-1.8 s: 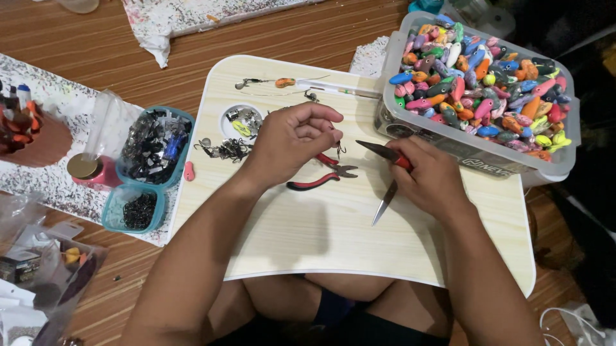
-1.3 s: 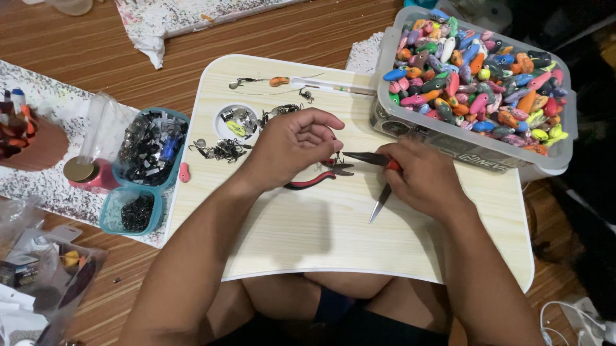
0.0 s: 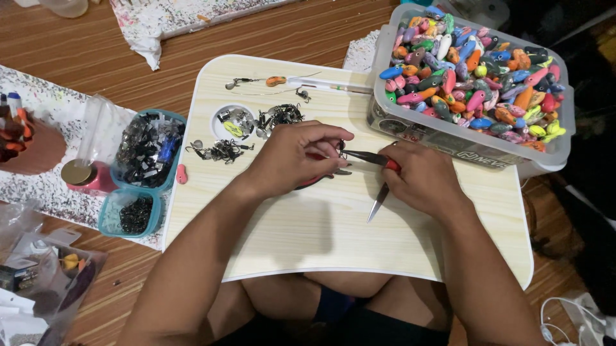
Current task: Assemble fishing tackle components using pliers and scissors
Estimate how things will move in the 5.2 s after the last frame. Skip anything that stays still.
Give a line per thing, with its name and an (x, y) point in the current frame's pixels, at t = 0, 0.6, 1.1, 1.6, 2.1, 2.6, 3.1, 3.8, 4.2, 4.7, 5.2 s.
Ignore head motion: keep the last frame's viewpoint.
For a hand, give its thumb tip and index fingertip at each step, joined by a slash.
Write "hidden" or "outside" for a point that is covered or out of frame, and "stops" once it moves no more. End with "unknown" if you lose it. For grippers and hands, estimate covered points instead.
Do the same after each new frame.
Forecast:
red-handled long-nose pliers: (389, 163) (387, 164) (391, 153) (391, 152) (378, 150) (376, 148) (377, 146) (384, 142) (382, 143) (376, 146) (390, 135)
fishing hook with swivel: (342, 150) (341, 150) (322, 122) (337, 129) (335, 127) (337, 125) stops
fishing hook with swivel: (303, 94) (303, 94) (303, 94) (303, 94) (303, 94) hidden hidden (298, 81) (287, 86) (274, 91) (261, 97)
left hand: (341, 169)/(348, 139) (338, 167)/(348, 137) (317, 125)/(319, 113) (292, 109)/(300, 98) (292, 113)/(293, 103) (317, 118)/(312, 92) (313, 116)/(311, 102) (289, 85)/(289, 83) (265, 92)/(259, 91) (309, 124)/(306, 112) (311, 110)/(311, 93)
right hand: (386, 172)/(381, 159) (388, 173)/(386, 165) (385, 162)/(382, 150) (389, 163)/(389, 150) (378, 160)/(375, 143) (381, 160)/(379, 142) (378, 157)/(377, 138) (378, 149)/(377, 137) (373, 150)/(376, 137) (368, 154)/(371, 141) (380, 142)/(376, 134)

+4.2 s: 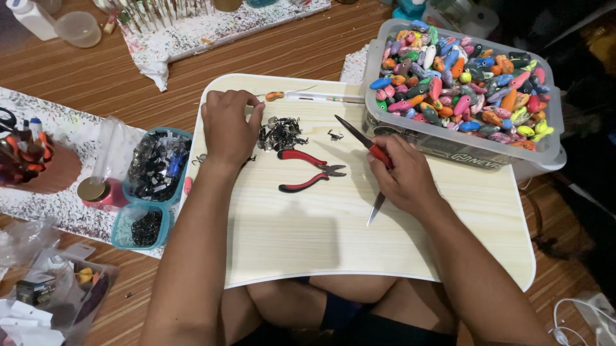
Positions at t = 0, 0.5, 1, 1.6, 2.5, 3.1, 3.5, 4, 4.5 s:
red-handled long-nose pliers: (376, 151) (372, 154) (384, 143) (378, 161) (410, 163) (405, 168) (399, 167) stops
small red-and-black pliers: (320, 170) (320, 170) (320, 170) (320, 170) (325, 147) (349, 150) (342, 148) (338, 148) (336, 148)
fishing hook with swivel: (281, 101) (268, 107) (257, 113) stops
fishing hook with spinner blade: hidden hidden hidden (356, 163) (380, 150) (378, 153) (372, 150) stops
left hand: (263, 108)/(257, 107) (307, 135)/(303, 124) (307, 123)/(306, 107) (346, 168)/(353, 162) (324, 159)/(323, 150) (339, 157)/(341, 162) (336, 160)/(336, 164) (340, 160)/(341, 154) (339, 158)/(337, 152)
right hand: (369, 158)/(370, 145) (364, 161)/(366, 149) (375, 149)/(371, 143) (360, 166)/(363, 165) (390, 152)/(391, 153) (385, 155)/(385, 158) (379, 154)/(380, 157) stops

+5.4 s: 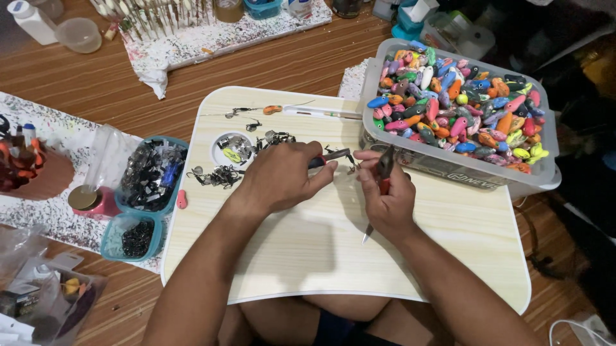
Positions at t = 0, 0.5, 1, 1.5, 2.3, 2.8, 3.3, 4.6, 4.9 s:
red-handled long-nose pliers: (384, 177) (360, 180) (343, 192) (345, 187) (348, 188) (369, 187) (374, 181) (378, 176) (366, 182)
small red-and-black pliers: (319, 161) (296, 147) (292, 146) (300, 147) (301, 145) (286, 142) (294, 154) (291, 147) (288, 143)
fishing hook with spinner blade: (351, 164) (328, 150) (326, 147) (333, 148) (330, 147) (318, 147) (324, 164) (328, 152) (326, 149)
left hand: (332, 166)/(315, 163) (311, 148)/(291, 149) (309, 146)/(287, 151) (316, 150)/(295, 151) (318, 147)/(301, 146) (303, 142)/(283, 139) (311, 160)/(287, 156) (309, 149)/(286, 145) (306, 146)/(284, 143)
right hand: (363, 169)/(363, 167) (354, 185)/(358, 140) (340, 205)/(334, 155) (343, 195)/(341, 152) (349, 191)/(344, 148) (355, 200)/(345, 175) (372, 189)/(357, 165) (368, 186)/(357, 159) (362, 190)/(358, 139)

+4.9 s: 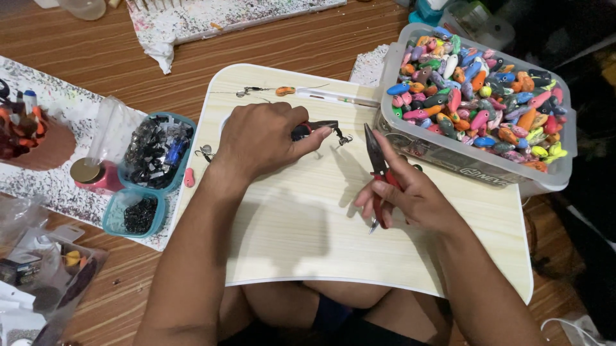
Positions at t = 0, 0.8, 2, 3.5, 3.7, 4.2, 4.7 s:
red-handled long-nose pliers: (381, 174) (377, 175) (355, 187) (361, 188) (370, 171) (373, 174) (397, 162)
small red-and-black pliers: (304, 129) (316, 150) (302, 126) (298, 124) (297, 124) (316, 142) (320, 142)
fishing hook with spinner blade: (343, 137) (347, 167) (332, 135) (329, 134) (329, 139) (348, 155) (360, 152)
left hand: (323, 133)/(298, 129) (333, 160)/(309, 149) (322, 129)/(295, 123) (318, 129)/(291, 124) (317, 130)/(291, 125) (336, 149)/(310, 147) (341, 147)/(318, 144)
right hand: (377, 182)/(375, 129) (354, 180)/(356, 171) (360, 188)/(336, 167) (364, 211)/(340, 183) (363, 195)/(349, 177) (348, 167)/(352, 156) (372, 157)/(367, 156)

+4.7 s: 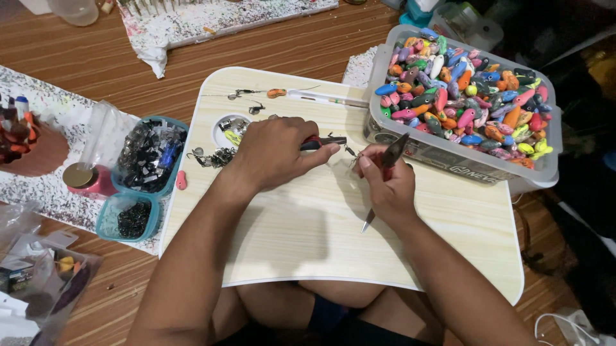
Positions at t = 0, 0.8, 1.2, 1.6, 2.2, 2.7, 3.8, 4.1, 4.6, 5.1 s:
red-handled long-nose pliers: (389, 162) (399, 148) (389, 147) (373, 169) (380, 167) (377, 170) (377, 162) (377, 160) (378, 160) (383, 158)
small red-and-black pliers: (313, 144) (316, 148) (270, 93) (267, 103) (267, 106) (273, 115) (261, 128) (258, 110) (264, 119) (296, 139)
fishing hook with spinner blade: (352, 154) (362, 153) (353, 144) (336, 158) (336, 148) (339, 143) stops
left hand: (333, 149)/(310, 146) (323, 156)/(309, 155) (284, 100)/(272, 99) (272, 116)/(264, 109) (272, 120)/(266, 116) (274, 125)/(270, 126) (256, 143)/(251, 142) (257, 124)/(253, 122) (261, 138)/(259, 131) (287, 148)/(293, 136)
right hand: (365, 159)/(360, 157) (379, 150)/(374, 152) (366, 146)/(365, 148) (374, 181)/(366, 153) (382, 181)/(377, 156) (381, 184)/(375, 158) (373, 174)/(372, 149) (377, 171)/(373, 146) (376, 170)/(375, 143) (377, 167)/(378, 142)

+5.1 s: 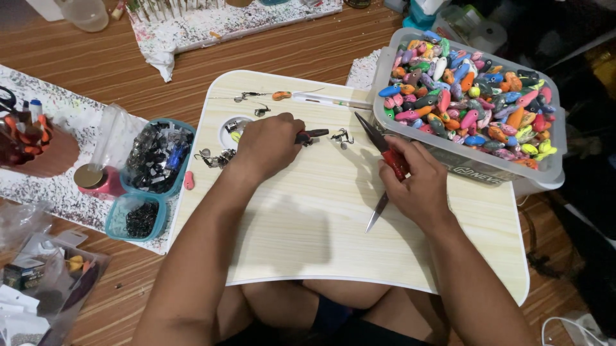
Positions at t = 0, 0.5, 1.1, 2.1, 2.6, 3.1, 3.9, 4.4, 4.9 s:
red-handled long-nose pliers: (390, 155) (395, 155) (395, 167) (409, 177) (406, 176) (403, 175) (401, 174) (396, 163) (360, 176)
small red-and-black pliers: (303, 136) (299, 115) (351, 148) (343, 154) (341, 153) (342, 153) (340, 155) (318, 136) (299, 121)
fishing hook with spinner blade: hidden (315, 123) (374, 159) (379, 157) (374, 159) (373, 158) (370, 160) (349, 140) (329, 124)
left hand: (294, 145)/(300, 133) (308, 127)/(308, 119) (370, 159)/(364, 153) (353, 159)/(361, 151) (351, 160)/(356, 153) (349, 162)/(354, 154) (348, 163)/(348, 155) (333, 141)/(316, 142) (314, 125)/(293, 129)
right hand: (384, 163)/(385, 138) (386, 159)/(387, 144) (368, 164)/(377, 160) (384, 161)/(387, 166) (377, 162)/(381, 167) (376, 163)/(381, 167) (374, 163)/(377, 167) (375, 161)/(374, 158) (355, 185)/(356, 139)

